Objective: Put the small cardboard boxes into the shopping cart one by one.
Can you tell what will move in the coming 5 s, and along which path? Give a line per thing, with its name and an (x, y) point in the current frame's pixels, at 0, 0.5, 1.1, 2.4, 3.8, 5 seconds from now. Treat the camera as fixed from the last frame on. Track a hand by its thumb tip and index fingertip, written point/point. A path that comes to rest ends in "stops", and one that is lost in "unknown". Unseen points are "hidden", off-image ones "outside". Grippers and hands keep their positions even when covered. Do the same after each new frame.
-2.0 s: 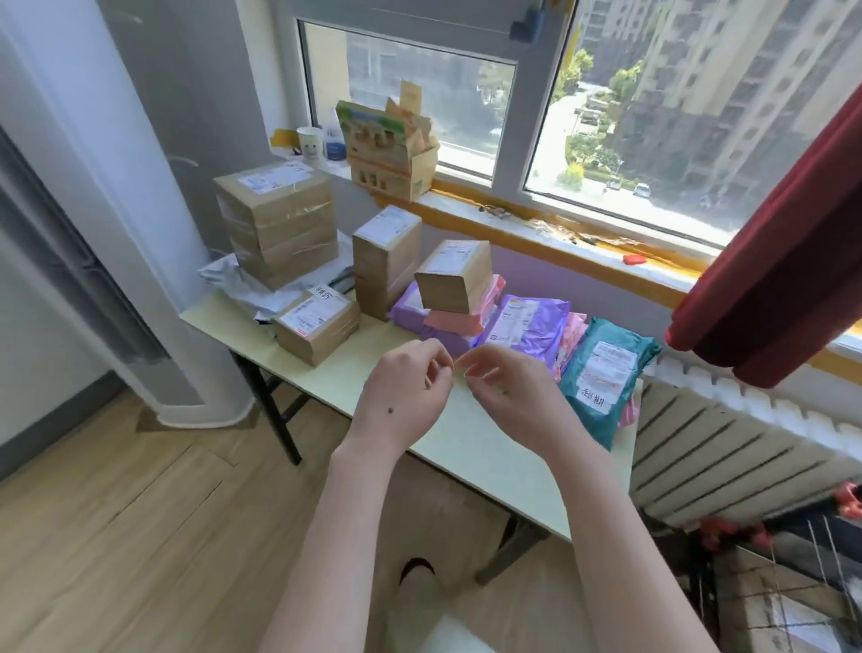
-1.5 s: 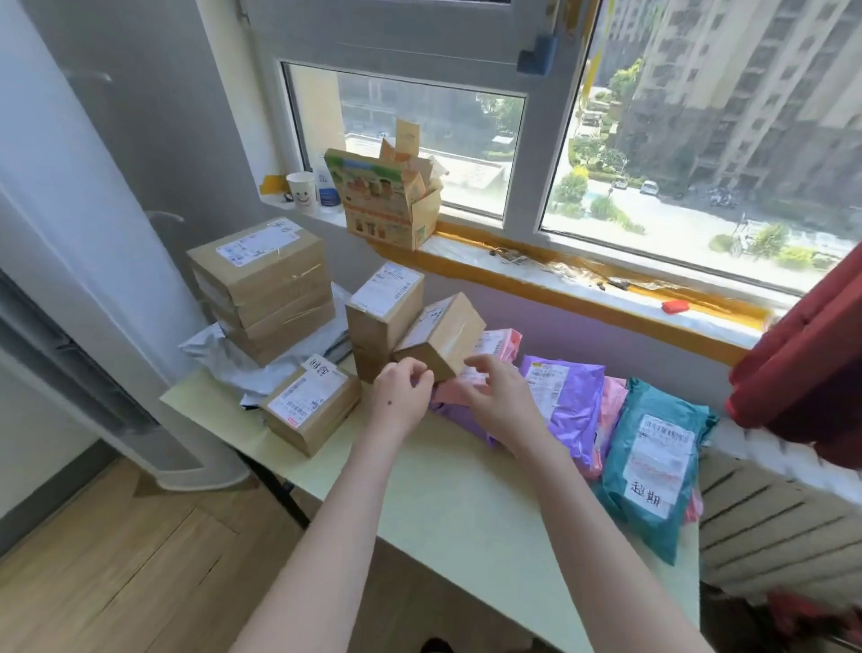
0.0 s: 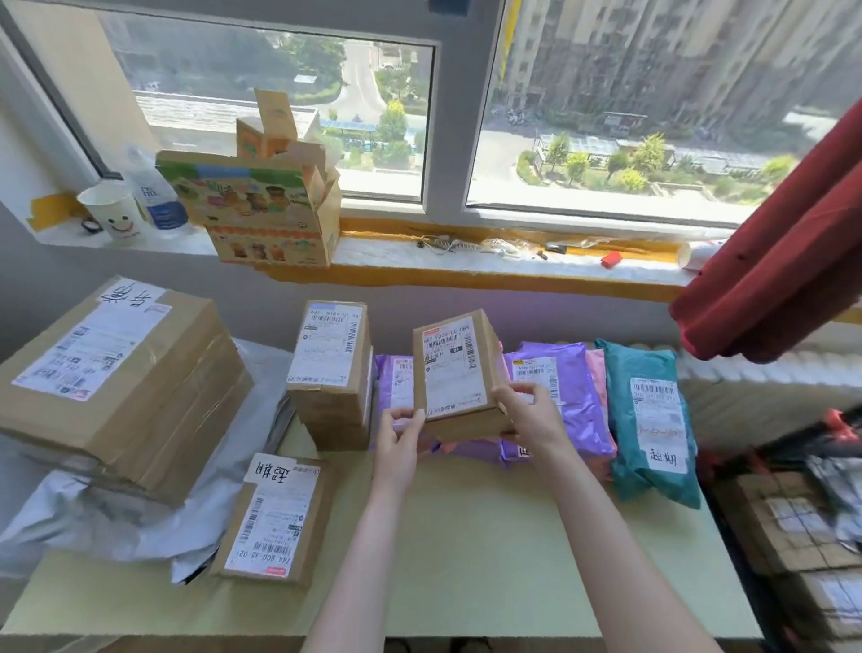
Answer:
small cardboard box with red-logo shipping label: (458, 373) (533, 393) (809, 487) outside outside outside
left hand: (423, 411)/(417, 419) (494, 429)/(482, 401) (778, 532)/(747, 472) outside outside outside
right hand: (491, 392)/(503, 388) (578, 435)/(574, 418) outside/(853, 547) outside outside outside

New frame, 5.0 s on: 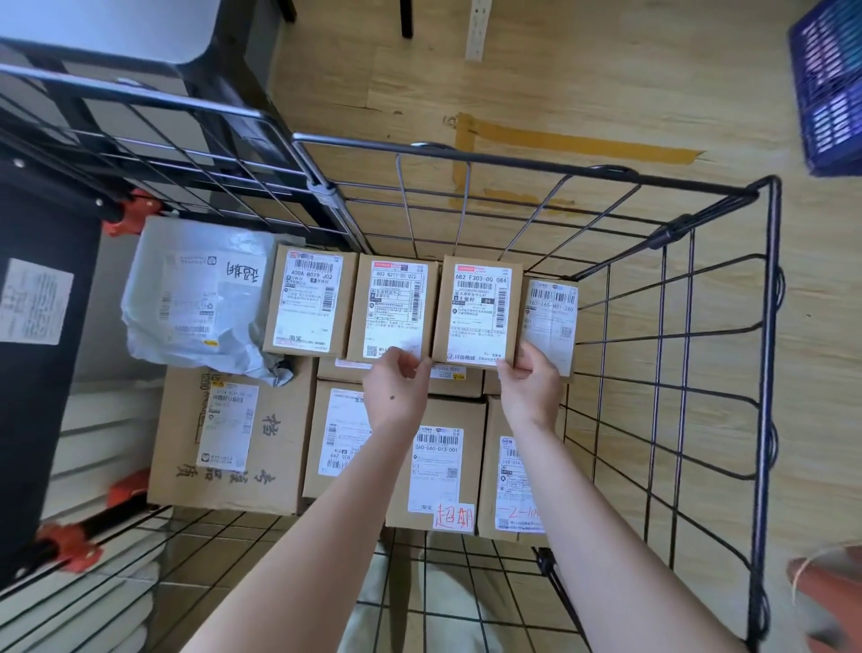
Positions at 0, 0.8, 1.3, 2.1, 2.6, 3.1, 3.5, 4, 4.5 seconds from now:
left hand: (422, 358)/(417, 369) (347, 362)/(325, 402) unknown
right hand: (500, 363)/(514, 343) (484, 394)/(491, 347) unknown

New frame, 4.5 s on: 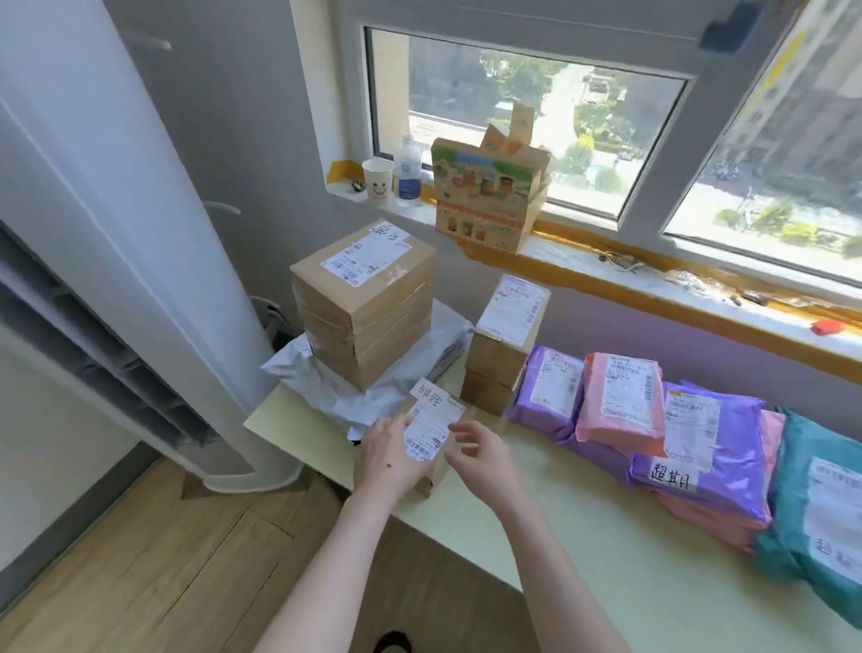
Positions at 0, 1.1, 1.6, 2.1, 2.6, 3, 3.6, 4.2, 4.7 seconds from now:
taped cardboard box with handwritten note: (364, 276) (364, 276) (364, 271) (382, 247) (557, 301) (785, 449) outside outside outside
left hand: (435, 460)/(416, 424) (312, 294)/(271, 294) (314, 273)/(310, 283) (310, 280)/(318, 285) (453, 340)/(460, 330) (639, 488)/(631, 451) outside outside outside
right hand: (448, 452)/(446, 431) (366, 319)/(398, 314) (368, 299)/(375, 317) (393, 301)/(422, 284) (566, 399)/(606, 356) (849, 636)/outside outside unknown

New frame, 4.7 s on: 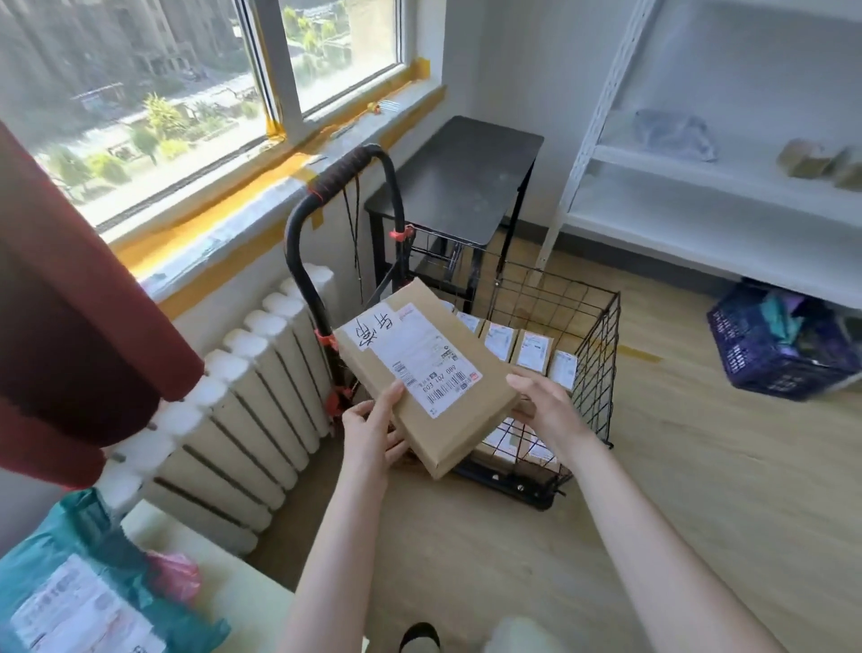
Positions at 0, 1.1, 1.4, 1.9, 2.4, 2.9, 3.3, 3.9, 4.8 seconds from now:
taped cardboard box with handwritten note: (424, 373) (433, 327) (422, 350) (407, 357) (406, 356) stops
left hand: (403, 381)/(387, 394) (410, 322)/(390, 320) (394, 347)/(383, 344) (379, 361)/(368, 352) (382, 357)/(367, 351) (388, 358)/(369, 352) (400, 357)/(397, 355) (409, 306)/(411, 307) (390, 374)/(390, 380)
right hand: (501, 375)/(489, 367) (464, 342)/(468, 340) (447, 363)/(453, 363) (427, 371)/(432, 364) (431, 360)/(440, 362) (433, 354)/(439, 370) (438, 343)/(448, 350) (441, 305)/(434, 303) (410, 345)/(393, 342)

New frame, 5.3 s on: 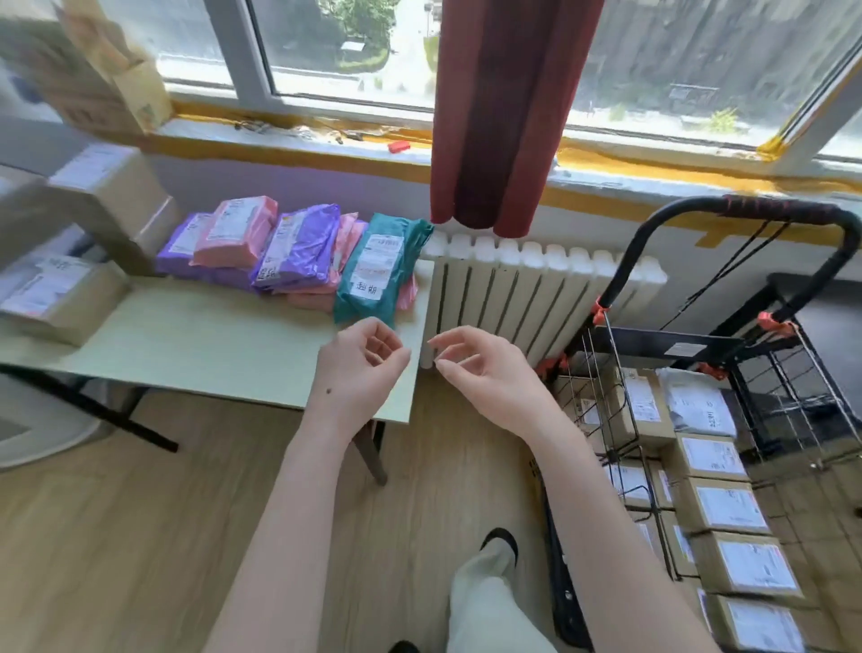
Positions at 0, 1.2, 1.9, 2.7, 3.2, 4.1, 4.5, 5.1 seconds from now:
left hand: (409, 346)/(400, 354) outside outside outside outside outside outside outside
right hand: (438, 357)/(428, 342) outside outside outside outside outside outside outside

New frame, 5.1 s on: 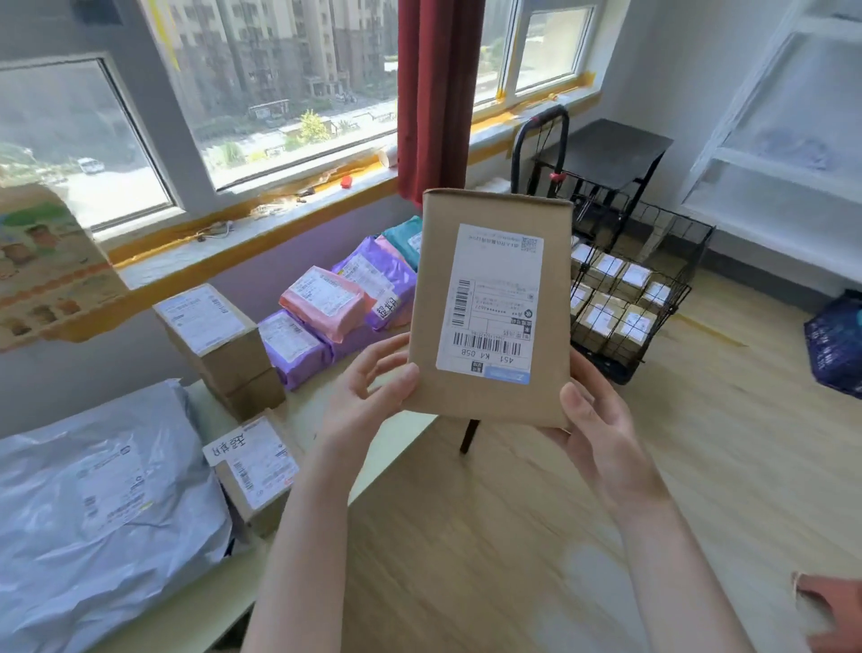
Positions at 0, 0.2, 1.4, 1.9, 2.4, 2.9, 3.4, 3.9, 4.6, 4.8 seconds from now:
cardboard box with blue-marked shipping label: (490, 307) (570, 289) (635, 209) (657, 198) (615, 186) (578, 190) (557, 237) (537, 259) (529, 282) (530, 282)
left hand: (416, 371)/(421, 342) (504, 339)/(496, 318) (605, 208)/(591, 218) (647, 185)/(612, 190) (614, 184)/(582, 180) (566, 178)/(542, 175) (545, 224)/(533, 223) (526, 248)/(512, 242) (519, 259)/(508, 256) (529, 262)/(509, 250)
right hand: (556, 394)/(545, 343) (644, 365)/(614, 327) (669, 226)/(662, 221) (711, 184)/(706, 191) (639, 195)/(649, 192) (597, 190)/(606, 193) (568, 237)/(571, 247) (545, 261)/(543, 263) (538, 283)/(543, 288) (538, 281)/(544, 289)

